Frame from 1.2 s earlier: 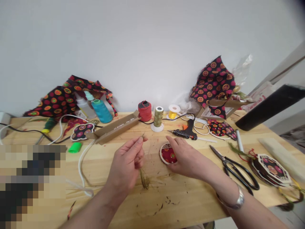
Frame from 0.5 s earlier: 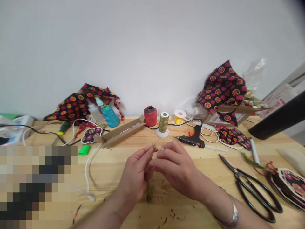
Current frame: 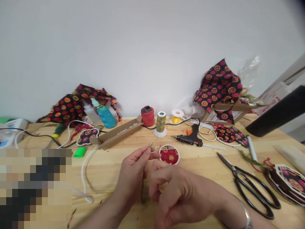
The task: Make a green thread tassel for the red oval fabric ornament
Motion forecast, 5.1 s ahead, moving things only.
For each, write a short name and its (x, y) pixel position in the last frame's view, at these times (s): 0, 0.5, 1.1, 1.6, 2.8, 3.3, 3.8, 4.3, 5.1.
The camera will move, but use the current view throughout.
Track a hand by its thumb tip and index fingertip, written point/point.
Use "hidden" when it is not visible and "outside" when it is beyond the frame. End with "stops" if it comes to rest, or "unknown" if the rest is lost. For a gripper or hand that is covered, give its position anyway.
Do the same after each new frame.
green thread bundle (tassel): (145, 181) (149, 182) (150, 181) (150, 180) (151, 185) (151, 187) (152, 183) (151, 184) (150, 185)
left hand: (153, 149)/(155, 151) (158, 153)/(161, 155) (158, 154)/(161, 159) (156, 153)/(159, 157) (158, 152)/(162, 159) (162, 156)/(165, 160) (160, 155)/(162, 159) (159, 154)/(160, 161) (160, 154)/(157, 165)
right hand: (152, 216)/(155, 219) (158, 154)/(157, 155) (160, 151)/(160, 153) (166, 138)/(161, 145) (160, 150)/(164, 154) (160, 149)/(165, 154) (166, 142)/(165, 143) (160, 155)/(157, 158) (160, 159)/(160, 161)

